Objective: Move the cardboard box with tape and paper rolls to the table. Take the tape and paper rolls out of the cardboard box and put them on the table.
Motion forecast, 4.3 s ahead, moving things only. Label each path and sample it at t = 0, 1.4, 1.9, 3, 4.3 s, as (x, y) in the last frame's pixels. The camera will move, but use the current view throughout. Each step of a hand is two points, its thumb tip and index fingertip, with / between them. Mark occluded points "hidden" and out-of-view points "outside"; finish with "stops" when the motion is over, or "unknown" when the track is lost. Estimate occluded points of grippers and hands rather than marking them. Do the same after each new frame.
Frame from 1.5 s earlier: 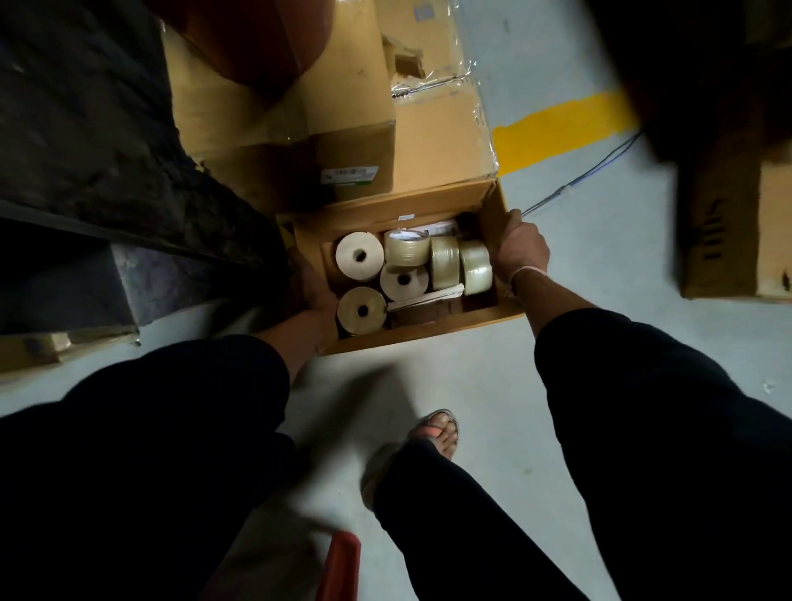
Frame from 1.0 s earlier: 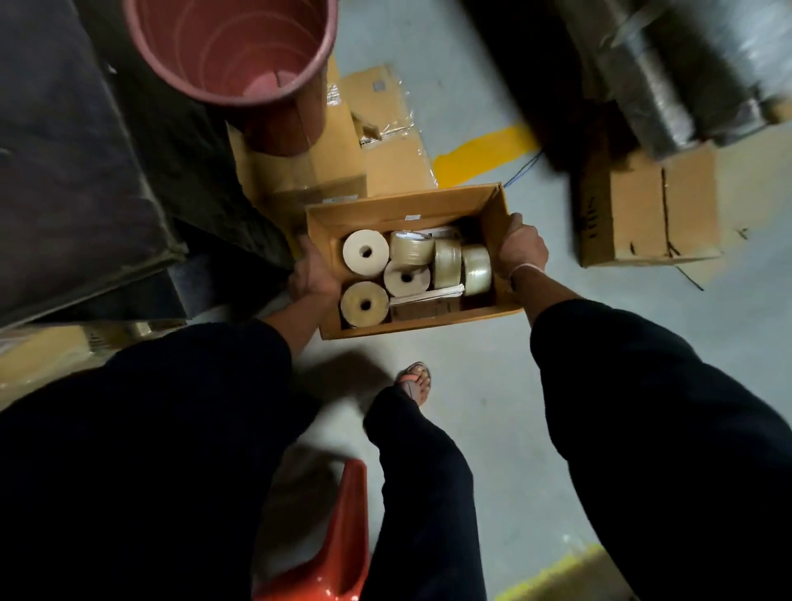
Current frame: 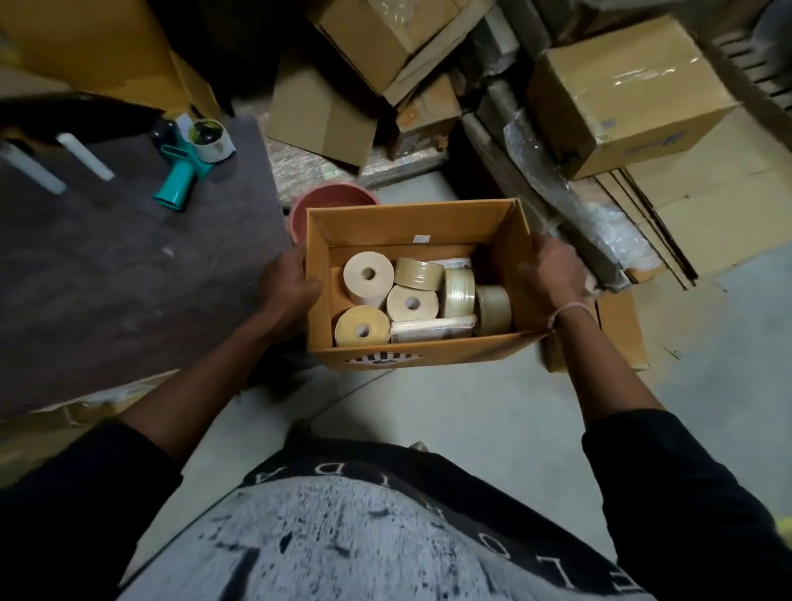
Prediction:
open cardboard box: (423, 285) (121, 270) (130, 258) (169, 251) (169, 251)
clear tape roll: (418, 274) (95, 258) (105, 246) (92, 215) outside
clear tape roll: (458, 294) (108, 266) (126, 249) (110, 253) outside
clear tape roll: (493, 310) (182, 268) (191, 254) (181, 265) (181, 265)
white paper roll: (368, 276) (35, 275) (48, 260) (84, 269) (84, 269)
yellow paper roll: (361, 328) (18, 328) (31, 315) (68, 320) (68, 320)
white paper roll: (412, 304) (140, 291) (144, 280) (176, 286) (176, 286)
plastic pen packet with yellow top: (453, 264) (164, 240) (171, 230) hidden (176, 242)
left hand: (341, 269)/(331, 252) outside outside (40, 239)/(44, 203) outside
right hand: (528, 262)/(532, 242) (183, 204)/(201, 195) (216, 205)/(230, 191) (76, 221)/(85, 203) outside

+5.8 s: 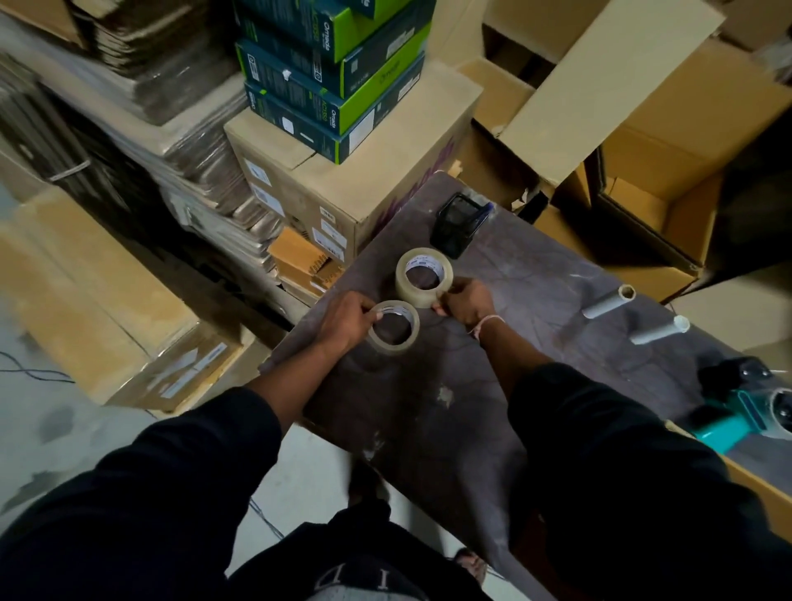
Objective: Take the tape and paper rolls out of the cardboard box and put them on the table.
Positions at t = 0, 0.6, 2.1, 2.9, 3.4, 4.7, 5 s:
clear tape roll: hidden hidden outside (481, 341) (395, 323) stops
left hand: (382, 313)/(378, 318) (521, 334)/(513, 328) outside/(758, 525) (466, 320)/(436, 336) (378, 313)/(357, 329) (672, 466)/(662, 443) (666, 466)/(672, 448)
right hand: (440, 300)/(437, 297) (593, 328)/(594, 308) outside (508, 337)/(511, 355) (424, 352)/(416, 335) (602, 564)/(627, 535) (592, 556)/(614, 521)

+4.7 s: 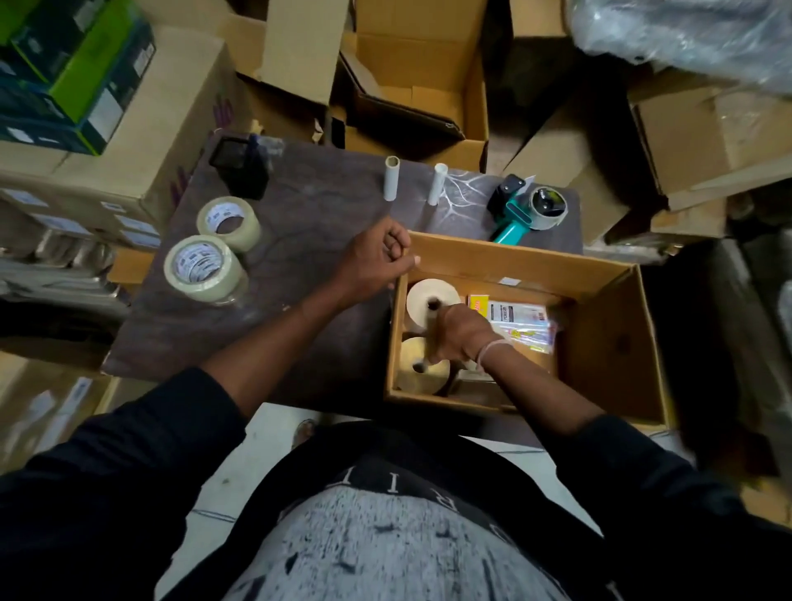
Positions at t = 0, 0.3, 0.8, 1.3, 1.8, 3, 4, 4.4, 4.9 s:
white paper roll: (432, 304) (432, 304) (436, 310) (440, 328) (461, 296) (306, 196) (312, 205) (310, 203) (305, 203)
yellow paper roll: (421, 367) (422, 365) (486, 347) (530, 345) (569, 302) (350, 197) (344, 203) (343, 201) (348, 210)
left hand: (416, 259)/(403, 246) (415, 263)/(409, 246) (430, 318)/(442, 292) (425, 339)/(467, 300) (460, 330)/(475, 263) (307, 221)/(303, 167) (310, 225)/(310, 181) (311, 227)/(309, 173) (406, 213)/(414, 183)
right hand: (425, 363)/(443, 337) (418, 362)/(432, 332) (482, 348)/(493, 328) (525, 345)/(536, 310) (566, 299)/(574, 265) (350, 198)/(382, 187) (339, 224)/(362, 188) (344, 227)/(371, 177) (444, 202)/(446, 222)

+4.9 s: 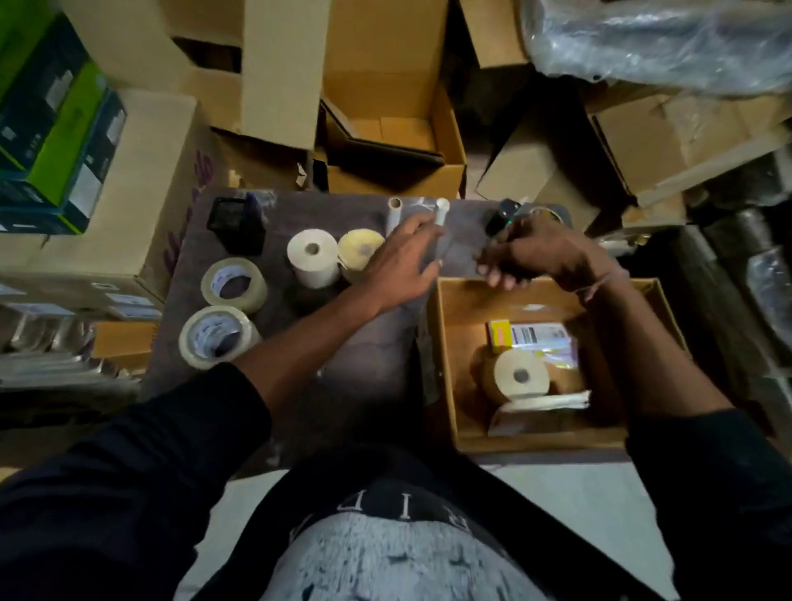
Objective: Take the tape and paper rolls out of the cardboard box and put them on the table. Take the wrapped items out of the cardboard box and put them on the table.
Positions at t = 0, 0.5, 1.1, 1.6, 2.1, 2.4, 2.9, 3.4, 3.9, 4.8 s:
white paper roll: (519, 377) (509, 376) (539, 316) (400, 226) (354, 236) (354, 235) (331, 305) (336, 292) (342, 298) (342, 298)
left hand: (437, 264)/(440, 232) (496, 300)/(508, 268) (439, 262)/(439, 274) (367, 323)/(370, 324) (333, 334)/(332, 330) (331, 332)/(331, 325) (277, 289)/(286, 286) (288, 296)/(295, 292) (345, 261)/(349, 267) (501, 330)/(499, 306)
right hand: (481, 251)/(484, 270) (516, 358)/(522, 360) (532, 326)/(553, 280) (386, 247)/(408, 188) (334, 262)/(359, 206) (338, 264)/(355, 207) (307, 330)/(349, 296) (325, 317)/(359, 288) (394, 286)/(388, 273) (531, 352)/(522, 334)

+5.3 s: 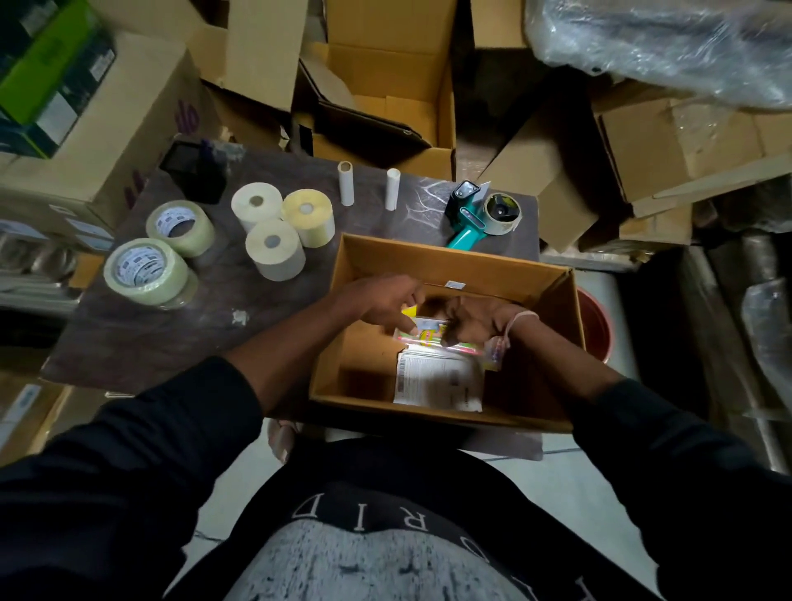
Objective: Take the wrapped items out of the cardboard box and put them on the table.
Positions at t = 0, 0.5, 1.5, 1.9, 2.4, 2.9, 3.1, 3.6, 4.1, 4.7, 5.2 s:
plastic pen packet with yellow top: (439, 330) (429, 310) (403, 280) (356, 250) (267, 207) (208, 204) (205, 203) (189, 198) (192, 195) (145, 198) (165, 216)
bunch of colourful pens: (442, 333) (434, 311) (407, 281) (363, 252) (286, 214) (234, 211) (231, 210) (217, 205) (222, 202) (244, 166) (190, 144)
left hand: (414, 332)/(418, 305) (405, 323)/(407, 302) (393, 305)/(404, 302) (348, 265)/(359, 272) (224, 225)/(248, 225) (162, 225)/(179, 215) (154, 222)/(160, 209) (138, 206)/(136, 195) (145, 206)/(139, 192) (95, 202)/(100, 202) (104, 216)/(109, 209)
right hand: (446, 341)/(446, 332) (467, 342)/(455, 322) (449, 265)/(449, 238) (385, 231)/(390, 212) (304, 189)/(309, 179) (245, 195)/(245, 185) (244, 204)/(249, 193) (236, 196)/(247, 194) (232, 191)/(244, 186) (252, 156)/(253, 149) (188, 122)/(186, 118)

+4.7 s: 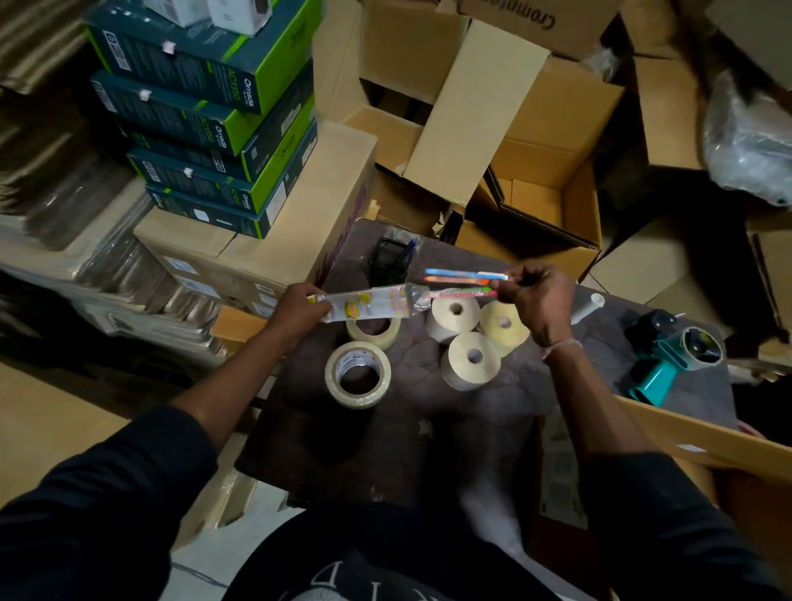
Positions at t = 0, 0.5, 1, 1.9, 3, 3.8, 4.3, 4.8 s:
plastic pen packet with yellow top: (369, 304) (384, 323) (387, 323) (524, 353) outside hidden hidden hidden
bunch of colourful pens: (465, 283) (405, 248) (402, 255) stops
plastic packet of red and purple pens: (691, 508) (691, 508) (691, 508) (691, 508) (691, 508) (691, 508) (691, 508) (661, 495)
left hand: (331, 307)/(330, 304) (337, 321)/(338, 312) (340, 326)/(344, 316) (510, 349)/(508, 338) outside/(786, 391) (785, 464)/(776, 455) (743, 451)/(735, 435) (705, 443)/(715, 428)
right hand: (500, 288)/(502, 281) (428, 238)/(426, 234) (426, 236)/(428, 241) (587, 308)/(582, 319) outside outside outside (675, 502)/(677, 474)

